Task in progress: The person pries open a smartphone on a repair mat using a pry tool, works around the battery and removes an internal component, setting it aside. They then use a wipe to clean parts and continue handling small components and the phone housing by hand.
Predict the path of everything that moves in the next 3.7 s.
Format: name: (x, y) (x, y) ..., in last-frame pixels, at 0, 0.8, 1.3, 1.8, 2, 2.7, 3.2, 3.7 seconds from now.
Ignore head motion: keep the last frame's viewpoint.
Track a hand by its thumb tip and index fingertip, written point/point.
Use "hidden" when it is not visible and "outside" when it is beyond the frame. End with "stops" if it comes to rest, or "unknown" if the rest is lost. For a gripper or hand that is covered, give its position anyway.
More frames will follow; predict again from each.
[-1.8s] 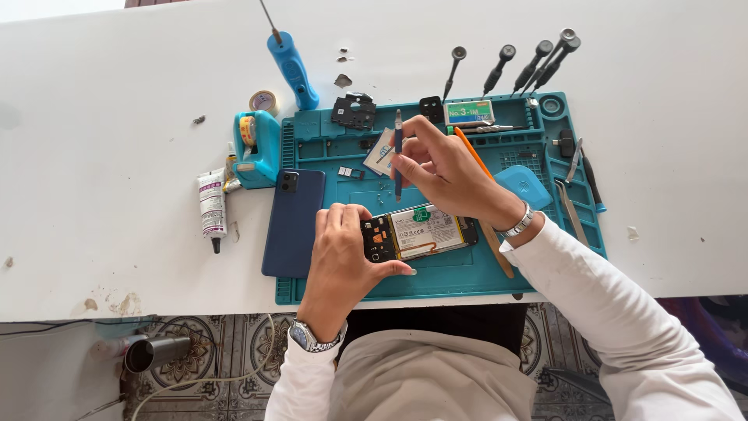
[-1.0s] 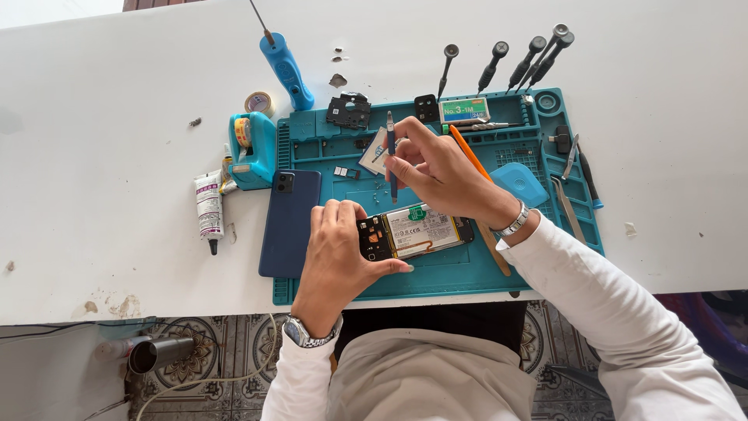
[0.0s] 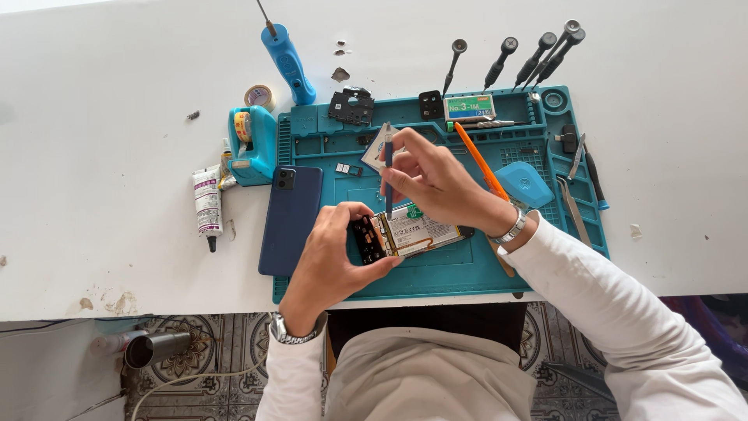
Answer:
blue-handled metal pry tool: (389, 170) (379, 213) (379, 223) (409, 188) (416, 160) (439, 297) (436, 295) (431, 297)
black plastic motherboard cover: (367, 239) hidden hidden hidden hidden hidden (343, 242) (347, 251)
left hand: (397, 260)/(368, 216) (370, 253)/(349, 214) (372, 252)/(349, 213) (370, 251)/(348, 213) (364, 252)/(347, 209) (351, 254)/(345, 227) (356, 259)/(342, 232) (368, 260)/(357, 232)
right hand: (385, 173)/(388, 162) (383, 240)/(389, 216) (385, 244)/(388, 223) (404, 188)/(400, 199) (404, 168)/(402, 179) (426, 293)/(425, 278) (424, 294)/(421, 277) (419, 301)/(416, 283)

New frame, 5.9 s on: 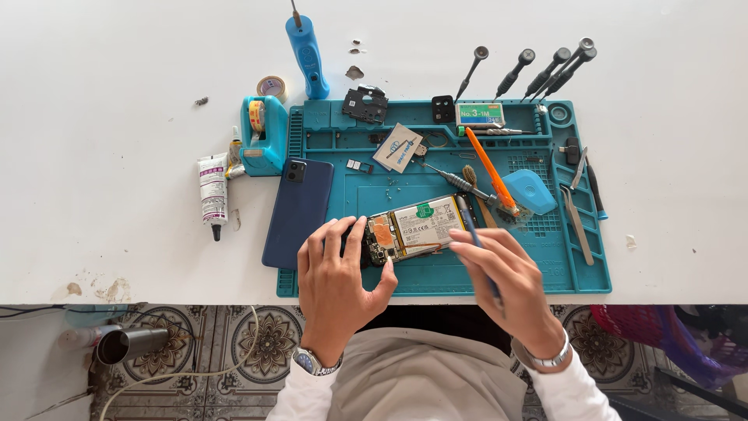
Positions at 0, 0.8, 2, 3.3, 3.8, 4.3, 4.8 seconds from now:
blue-handled metal pry tool: (480, 250) (460, 229) (455, 270) (440, 291) (429, 285) (435, 292) (425, 271)
left hand: (386, 263)/(359, 219) (386, 262)/(359, 220) (389, 258)/(364, 216) (402, 273)/(377, 225) stops
right hand: (461, 261)/(453, 245) (437, 239)/(435, 233) (437, 273)/(436, 248) (428, 294)/(426, 275) (425, 293)/(422, 279) (425, 292)/(424, 279) (417, 275)/(413, 254)

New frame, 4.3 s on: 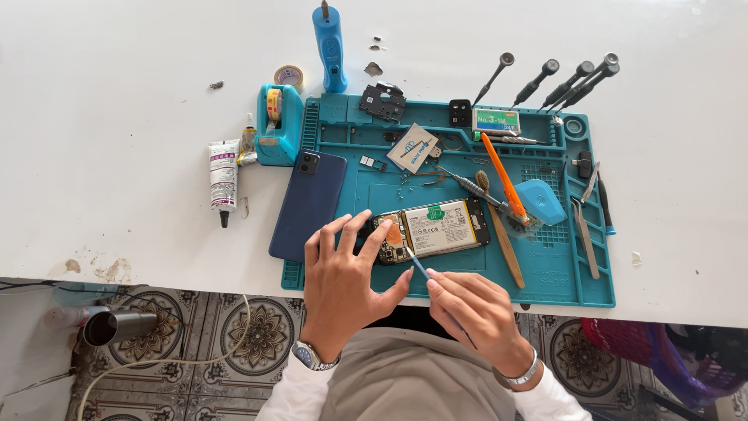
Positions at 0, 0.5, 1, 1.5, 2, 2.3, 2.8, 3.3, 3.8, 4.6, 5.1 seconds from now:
blue-handled metal pry tool: (441, 295) (433, 273) (461, 218) (397, 167) (398, 167) (396, 173) (399, 168) (380, 171) (371, 172) (371, 170) (378, 154)
left hand: (405, 272)/(387, 221) (407, 271)/(386, 221) (406, 272)/(399, 228) (407, 272)/(399, 233) (407, 273)/(400, 238) (407, 274)/(399, 239) (407, 273)/(399, 238) (405, 272)/(398, 239) (402, 273)/(397, 239) (398, 270)/(393, 239) (401, 270)/(399, 237)
right hand: (430, 294)/(431, 281) (423, 276)/(421, 255) (441, 221)/(436, 200) (391, 182)/(397, 192) (394, 183)/(397, 195) (394, 188)/(395, 198) (394, 189)/(396, 201) (376, 182)/(390, 196) (367, 186)/(385, 200) (368, 179)/(382, 195) (372, 164)/(377, 177)

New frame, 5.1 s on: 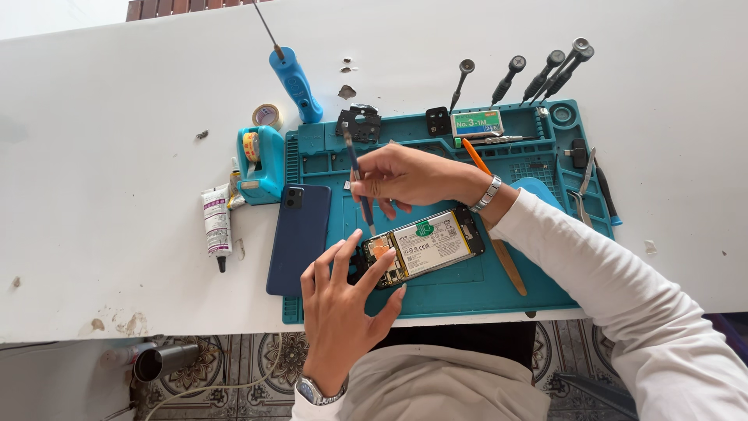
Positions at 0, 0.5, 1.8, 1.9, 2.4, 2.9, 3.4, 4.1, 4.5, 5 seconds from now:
blue-handled metal pry tool: (359, 178) (437, 180) (467, 280) (468, 273) (483, 298) (470, 302) (454, 320) (453, 286) (436, 272) (431, 251)
black plastic motherboard cover: (353, 268) (354, 267) (357, 273) (357, 273) (369, 283) (368, 281) (368, 277) (364, 272) stops
left hand: (399, 289)/(392, 258) (400, 288)/(383, 242) (386, 296)/(347, 240) (387, 294)/(343, 239) (411, 298)/(363, 243) stops
right hand: (354, 189)/(363, 200) (429, 204)/(422, 202) (448, 280)/(445, 266) (450, 271)/(449, 260) (464, 293)/(456, 286) (450, 297)/(447, 293) (438, 312)/(432, 300) (432, 294)/(432, 284) (420, 279)/(421, 269) (420, 259)/(420, 255)

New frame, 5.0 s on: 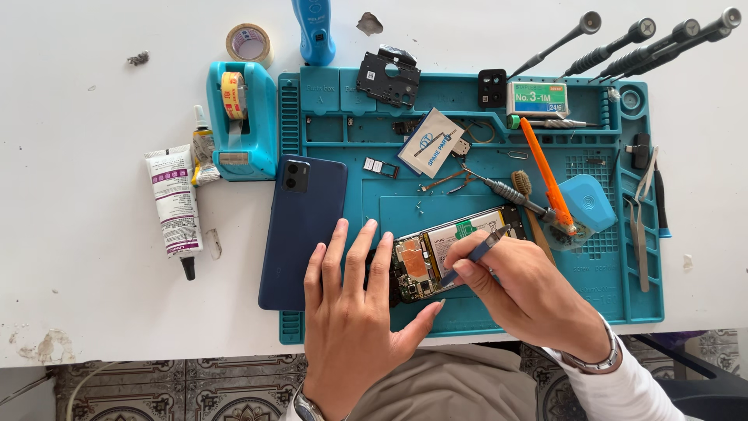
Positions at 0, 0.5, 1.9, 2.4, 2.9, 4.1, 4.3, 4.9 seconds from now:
blue-handled metal pry tool: (472, 258) (502, 261) (496, 274) (467, 285) (471, 289) (458, 291) (459, 292) (480, 293)
left hand: (435, 304)/(383, 235) (435, 302)/(388, 238) (436, 302)/(394, 234) (436, 302)/(394, 235) (436, 302)/(394, 235) (433, 302)/(398, 238) (433, 301)/(397, 238) (406, 245)/(396, 240)
right hand: (458, 268)/(456, 261) (473, 267)/(474, 254) (471, 273)/(471, 248) (456, 291)/(457, 262) (456, 290)/(459, 265) (444, 299)/(449, 271) (445, 300)/(449, 271) (463, 291)/(466, 269)

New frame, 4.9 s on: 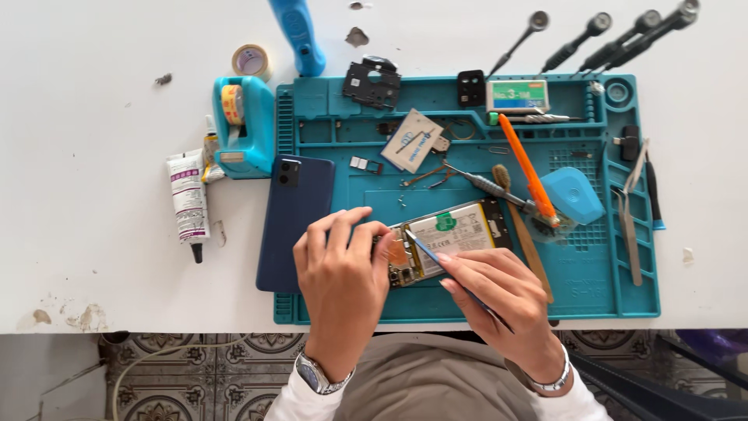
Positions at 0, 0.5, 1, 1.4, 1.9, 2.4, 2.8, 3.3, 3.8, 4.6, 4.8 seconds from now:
blue-handled metal pry tool: (458, 281) (452, 282) (456, 282) (471, 282) (493, 300) (453, 313) (445, 316) (428, 327) (427, 356) (414, 353) (411, 354)
left hand: (390, 236)/(380, 231) (384, 226)/(378, 228) (384, 232)/(379, 220) (398, 286)/(359, 232) (421, 308)/(378, 252) (422, 347)/(366, 286) (418, 345)/(366, 287) (417, 338)/(367, 286) (381, 330)/(369, 279) (372, 298)/(368, 282) (369, 297)/(367, 281)
right hand: (444, 279)/(444, 258) (438, 284)/(439, 262) (440, 286)/(441, 262) (451, 277)/(454, 258) (469, 281)/(465, 280) (437, 317)/(436, 296) (431, 325)/(430, 299) (416, 337)/(417, 307) (411, 352)/(409, 314) (399, 362)/(396, 330) (398, 363)/(391, 334)

